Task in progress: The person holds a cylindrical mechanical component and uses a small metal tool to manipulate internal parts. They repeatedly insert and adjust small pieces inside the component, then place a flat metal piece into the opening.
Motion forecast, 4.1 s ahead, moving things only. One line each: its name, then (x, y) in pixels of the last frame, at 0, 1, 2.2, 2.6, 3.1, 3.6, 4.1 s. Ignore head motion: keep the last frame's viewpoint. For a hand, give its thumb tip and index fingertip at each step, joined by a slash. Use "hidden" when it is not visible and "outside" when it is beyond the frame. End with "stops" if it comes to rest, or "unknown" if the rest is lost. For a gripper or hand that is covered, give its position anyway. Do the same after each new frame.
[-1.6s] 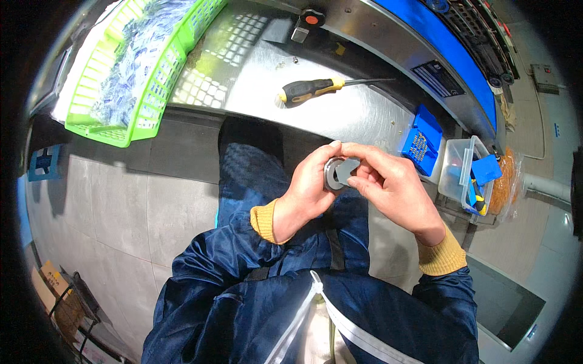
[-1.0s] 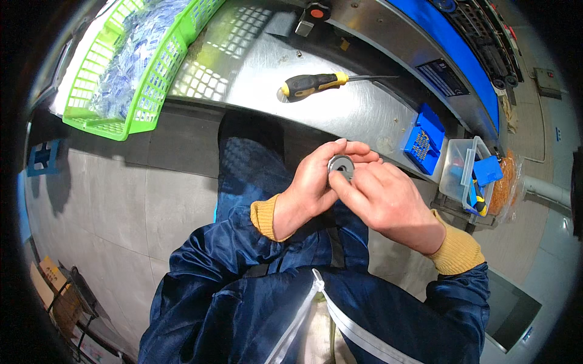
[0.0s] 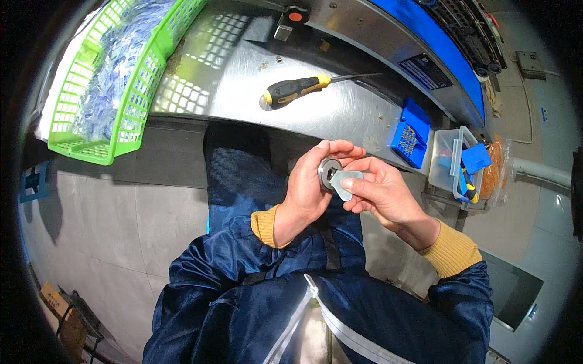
round metal cylindrical component: (330, 174) (332, 178) (331, 182) (314, 171) (310, 174) (309, 172) (316, 173)
flat V-shaped metal key: (343, 181) (347, 173) (341, 179) (357, 112) (330, 114) stops
left hand: (321, 140)/(349, 147) (324, 144)/(352, 149) (327, 149)/(353, 152) (306, 137)/(334, 140) (302, 138)/(329, 141) (301, 137)/(328, 140) (305, 137)/(334, 139)
right hand: (347, 177)/(346, 172) (351, 186)/(348, 165) (345, 184)/(336, 165) (355, 114)/(360, 102) (330, 115)/(334, 103) (335, 112)/(338, 101) (333, 187)/(324, 155)

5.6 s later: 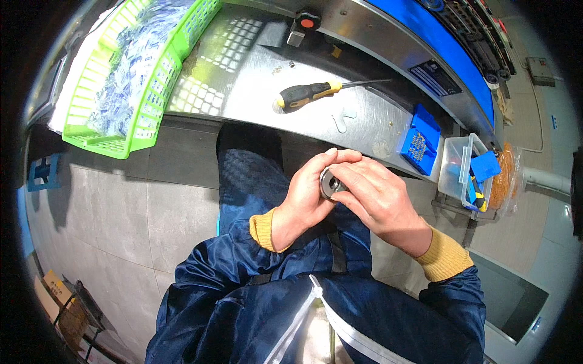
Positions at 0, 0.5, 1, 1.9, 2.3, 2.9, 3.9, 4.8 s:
round metal cylindrical component: (332, 183) (334, 182) (332, 177) (334, 179) (331, 175) (305, 169) (316, 170) (322, 173)
flat V-shaped metal key: (343, 117) (343, 117) (343, 117) (343, 117) (343, 117) (350, 113) (357, 163) (329, 173)
left hand: (329, 150)/(355, 157) (329, 149)/(355, 155) (325, 143)/(353, 147) (329, 145)/(354, 151) (324, 143)/(352, 150) (297, 137)/(322, 138) (307, 137)/(332, 140) (314, 139)/(340, 149)
right hand: (341, 198)/(338, 168) (339, 195)/(341, 163) (331, 186)/(341, 152) (343, 192)/(340, 164) (331, 184)/(341, 158) (345, 130)/(359, 111) (350, 175)/(352, 161) (342, 182)/(342, 173)

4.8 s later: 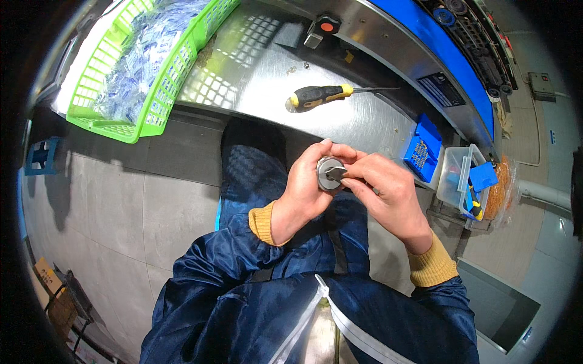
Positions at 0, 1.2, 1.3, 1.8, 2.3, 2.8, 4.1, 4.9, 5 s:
round metal cylindrical component: (330, 174) (332, 174) (333, 174) (336, 175) (335, 177) (334, 174) (337, 175) (342, 182) (342, 182)
flat V-shaped metal key: (339, 173) (342, 175) (342, 178) (346, 173) (347, 176) (345, 177) (351, 169) (341, 183) (340, 183)
left hand: (323, 140)/(349, 152) (327, 140)/(355, 152) (328, 141)/(356, 153) (329, 143)/(354, 151) (334, 149)/(356, 139) (335, 149)/(356, 139) (337, 148)/(358, 142) (345, 156)/(365, 154) (346, 156)/(365, 154)
right hand: (350, 183)/(351, 174) (342, 205)/(344, 155) (341, 201)/(350, 164) (343, 190)/(341, 153) (349, 208)/(344, 158) (350, 208)/(345, 161) (361, 177)/(358, 168) (362, 197)/(361, 189) (361, 196)/(360, 188)

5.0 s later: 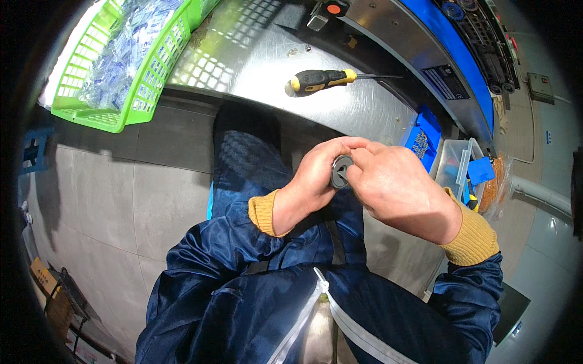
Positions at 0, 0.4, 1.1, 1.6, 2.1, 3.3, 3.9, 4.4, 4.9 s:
round metal cylindrical component: (342, 171) (335, 166) (334, 164) (334, 161) (333, 165) (332, 162) (329, 154) stops
flat V-shaped metal key: (343, 173) (343, 168) (345, 167) (340, 169) (338, 169) (338, 158) (370, 168) (364, 173) (361, 171)
left hand: (346, 144)/(366, 143) (337, 139)/(356, 131) (334, 136)/(356, 132) (335, 135)/(354, 129) (333, 138)/(354, 131) (328, 136)/(348, 130) (320, 122)/(333, 137) (323, 121)/(339, 139) (320, 120)/(338, 139)
right hand: (363, 186)/(362, 178) (348, 163)/(357, 178) (357, 175)/(344, 146) (365, 172)/(362, 163) (358, 178)/(362, 176) (338, 169)/(341, 174) (364, 172)/(364, 165) (331, 176)/(355, 173) (328, 181)/(351, 171)

